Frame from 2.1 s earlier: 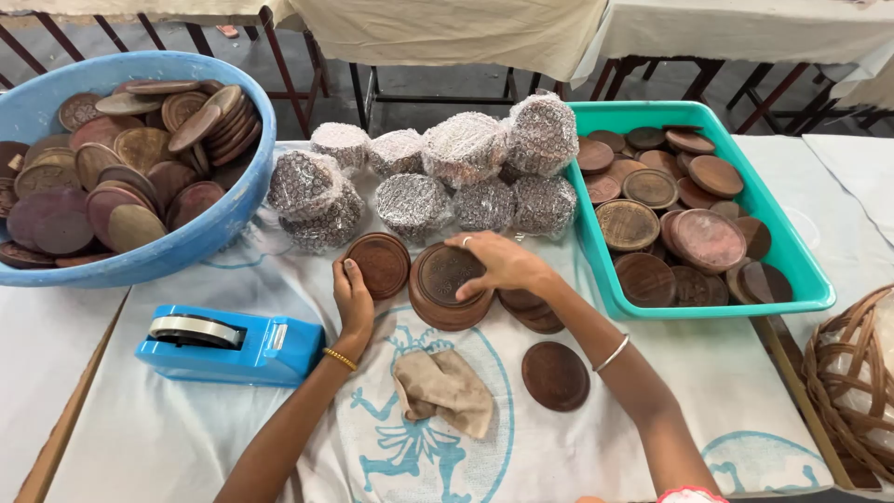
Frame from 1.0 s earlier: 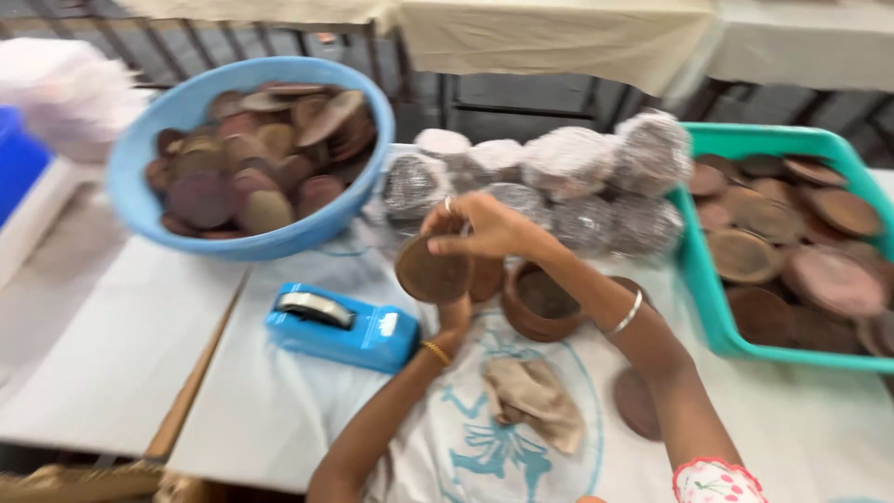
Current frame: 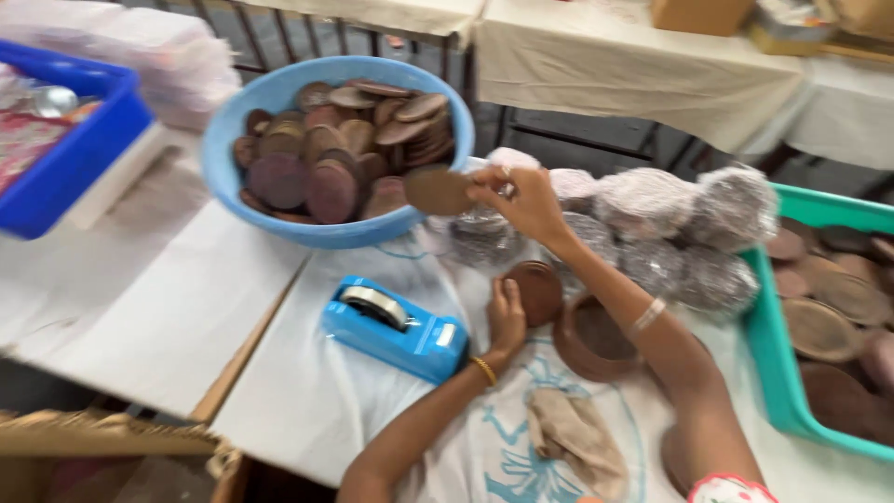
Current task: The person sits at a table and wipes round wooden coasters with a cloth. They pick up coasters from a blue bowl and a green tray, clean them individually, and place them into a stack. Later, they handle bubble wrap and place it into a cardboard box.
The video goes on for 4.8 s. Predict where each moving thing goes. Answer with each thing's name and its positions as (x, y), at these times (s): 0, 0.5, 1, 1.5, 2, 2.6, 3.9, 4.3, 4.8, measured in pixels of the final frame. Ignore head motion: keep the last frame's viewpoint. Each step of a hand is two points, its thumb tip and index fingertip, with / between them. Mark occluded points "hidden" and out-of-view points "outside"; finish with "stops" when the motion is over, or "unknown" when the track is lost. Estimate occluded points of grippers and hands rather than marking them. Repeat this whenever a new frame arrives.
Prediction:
round wooden coaster holder: (601, 335) (601, 335) (601, 335) (601, 335) (614, 341) (608, 355) (638, 372) (639, 357) (646, 351)
olive-brown wooden coaster: (439, 191) (608, 310) (599, 317) (595, 318) (608, 332) (601, 344) hidden hidden hidden
left hand: (510, 280)/(512, 275) (504, 276)/(505, 269) (503, 273)/(506, 268) (503, 273)/(504, 267) (530, 285)/(514, 271) (539, 295)/(525, 274) (527, 292)/(514, 276) (527, 292)/(514, 276) (535, 299)/(525, 282)
right hand: (472, 192)/(476, 177) (616, 350)/(613, 337) (603, 342)/(604, 300) (603, 340)/(605, 306) (613, 354)/(637, 299) (633, 329)/(641, 311) (629, 405)/(643, 356) (627, 387)/(637, 369) (639, 370)/(669, 353)

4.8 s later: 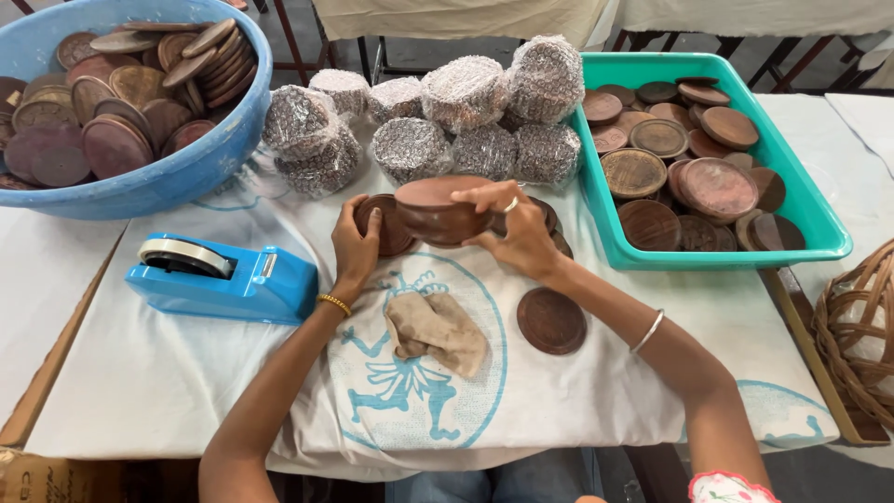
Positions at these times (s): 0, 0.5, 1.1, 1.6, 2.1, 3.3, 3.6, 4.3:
round wooden coaster holder: (443, 211) (432, 222) (422, 209) (427, 211) (433, 230) (431, 196) (447, 212) (482, 214)
left hand: (373, 209)/(362, 196) (439, 265)/(382, 183) (425, 249)/(391, 212) (429, 252)/(390, 218) (401, 256)/(407, 220) (447, 254)/(418, 151) (452, 274)/(458, 175) (490, 263)/(477, 180)
right hand: (462, 240)/(475, 211) (461, 245)/(491, 199) (463, 221)/(466, 207) (459, 233)/(471, 221) (471, 233)/(478, 222) (483, 240)/(492, 223) (523, 189)/(532, 173) (512, 178)/(537, 104)

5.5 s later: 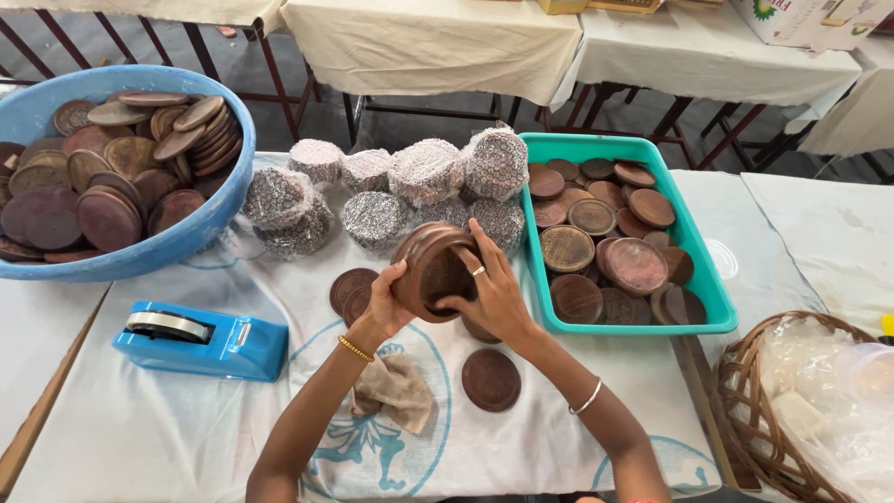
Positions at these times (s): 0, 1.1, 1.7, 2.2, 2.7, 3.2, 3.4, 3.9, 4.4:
round wooden coaster holder: (437, 272) (424, 266) (434, 281) (439, 279) (448, 287) (448, 297) (447, 288) stops
dark wooden coaster: (446, 277) (434, 276) (443, 295) (448, 299) (462, 290) (455, 307) (460, 294) (473, 285) hidden
left hand: (403, 261)/(437, 245) (398, 258)/(428, 246) (424, 277)/(439, 262) (425, 290)/(438, 266) (445, 296)/(430, 242) (442, 280)/(438, 249) (446, 293)/(428, 241) (435, 310)/(441, 234) (427, 296)/(443, 239)
right hand: (439, 301)/(457, 244) (458, 275)/(470, 235) (457, 300)/(453, 291) (460, 297)/(459, 289) (472, 284)/(476, 273) (452, 287)/(471, 282) (462, 278)/(477, 279) (465, 288)/(487, 262) (455, 287)/(487, 229)

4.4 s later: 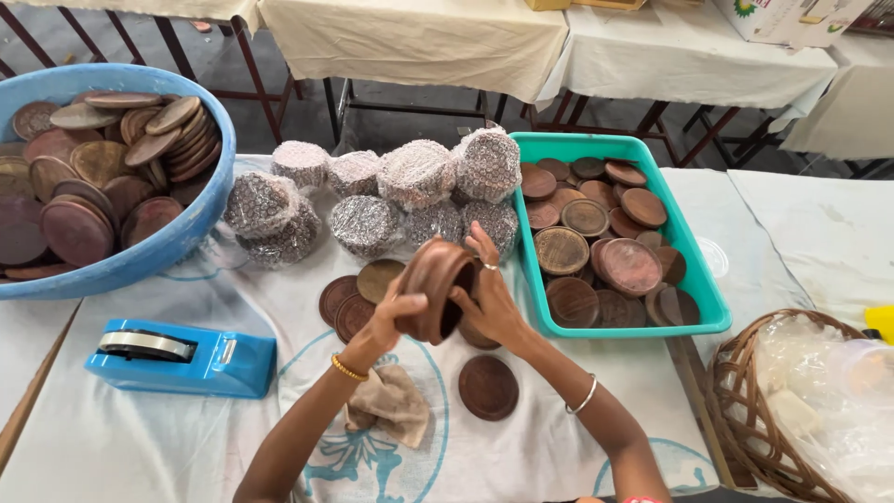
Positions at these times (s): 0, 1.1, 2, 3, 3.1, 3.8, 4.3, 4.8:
round wooden coaster holder: (437, 291) (435, 318) (411, 265) (445, 293) (447, 295) (451, 296) (439, 306) (437, 305)
dark wooden coaster: hidden hidden (425, 269) (469, 293) (468, 294) (460, 306) (447, 310) (436, 304)
left hand: (421, 301)/(436, 242) (440, 366)/(426, 272) (369, 240)/(412, 240) (438, 301)/(431, 249) (451, 312)/(428, 237) (433, 325)/(450, 253) (449, 301)/(439, 261) (455, 341)/(418, 262)
right hand: (448, 290)/(480, 231) (449, 379)/(431, 258) (447, 287)/(459, 247) (461, 298)/(466, 283) (465, 286)/(474, 272) (463, 306)/(477, 295) (435, 279)/(448, 271) (425, 272)/(444, 268)

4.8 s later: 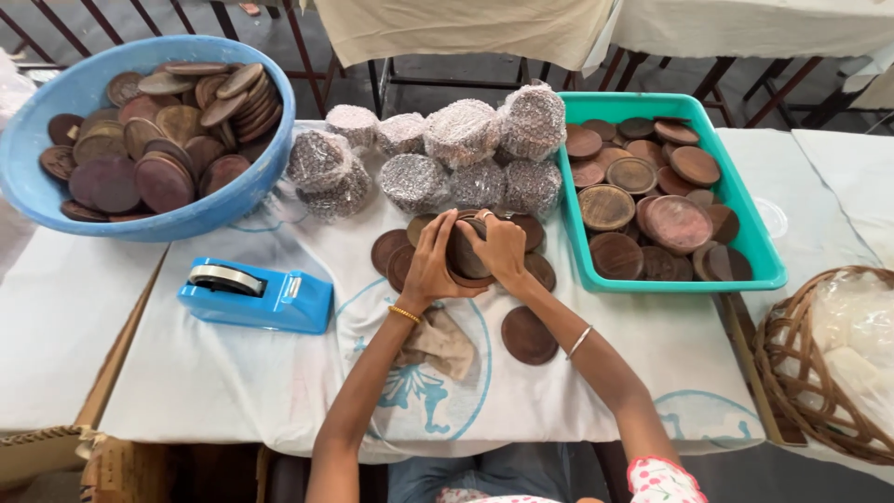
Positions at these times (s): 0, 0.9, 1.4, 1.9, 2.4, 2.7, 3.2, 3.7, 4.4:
round wooden coaster holder: (469, 253) (468, 250) (472, 256) (467, 257) (464, 259) (464, 258) (460, 252) (462, 245) (435, 223)
beige wiping cloth: (439, 344) (439, 344) (439, 344) (439, 344) (439, 344) (439, 344) (439, 344) (439, 344) (415, 342)
dark wooden coaster: (468, 253) (456, 261) hidden hidden hidden hidden (472, 260) (541, 237) (555, 267)
left hand: (486, 286)/(451, 210) (459, 222)/(461, 203) (475, 217)/(471, 209) (467, 220)/(469, 211) (487, 228)/(485, 211) (482, 225)/(479, 212) (449, 211)/(448, 209) (445, 225)/(444, 205) (398, 219)/(395, 197)
right hand: (458, 222)/(476, 220) (449, 261)/(461, 248) (453, 260)/(464, 246) (451, 273)/(459, 261) (453, 273)/(463, 260) (449, 270)/(461, 256) (470, 253)/(482, 251) (550, 212)/(559, 206) (425, 372)/(406, 341)

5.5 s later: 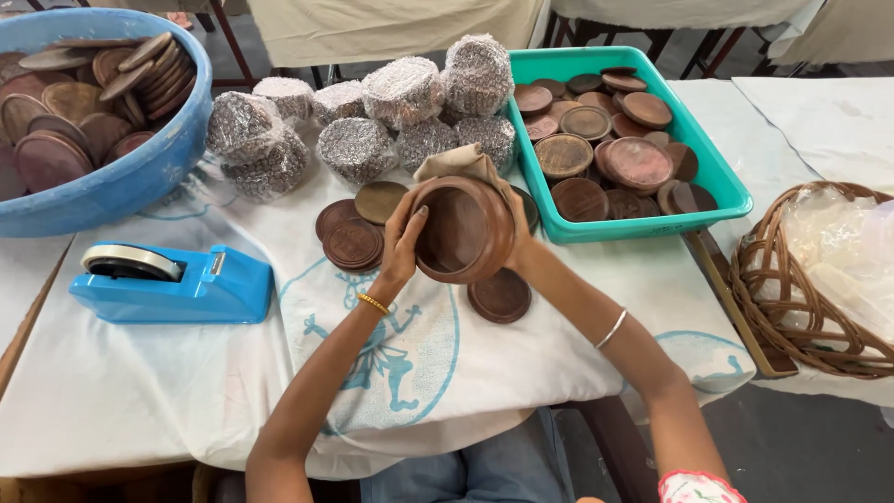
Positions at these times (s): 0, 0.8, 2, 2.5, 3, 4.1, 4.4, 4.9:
round wooden coaster holder: (460, 229) (435, 207) (435, 261) stops
beige wiping cloth: (461, 165) (478, 171) (481, 174) (471, 176) (477, 222) (424, 269) (454, 238) (514, 180)
olive-brown wooden coaster: (381, 201) hidden (376, 182) (438, 179) (457, 230) (431, 238) (424, 241) (374, 177)
left hand: (424, 210)/(432, 183) (392, 185)/(396, 176) (366, 193)/(358, 193) (414, 195)/(428, 184) (446, 221)/(453, 209) (422, 210)/(467, 199) (414, 210)/(445, 206) (351, 182)/(349, 165)
right hand: (496, 176)/(452, 179) (474, 183)/(465, 187) (508, 161)/(498, 184) (424, 240)/(419, 181) (457, 205)/(463, 178) (395, 247)/(398, 220) (427, 185)/(434, 186) (506, 111)/(512, 128)

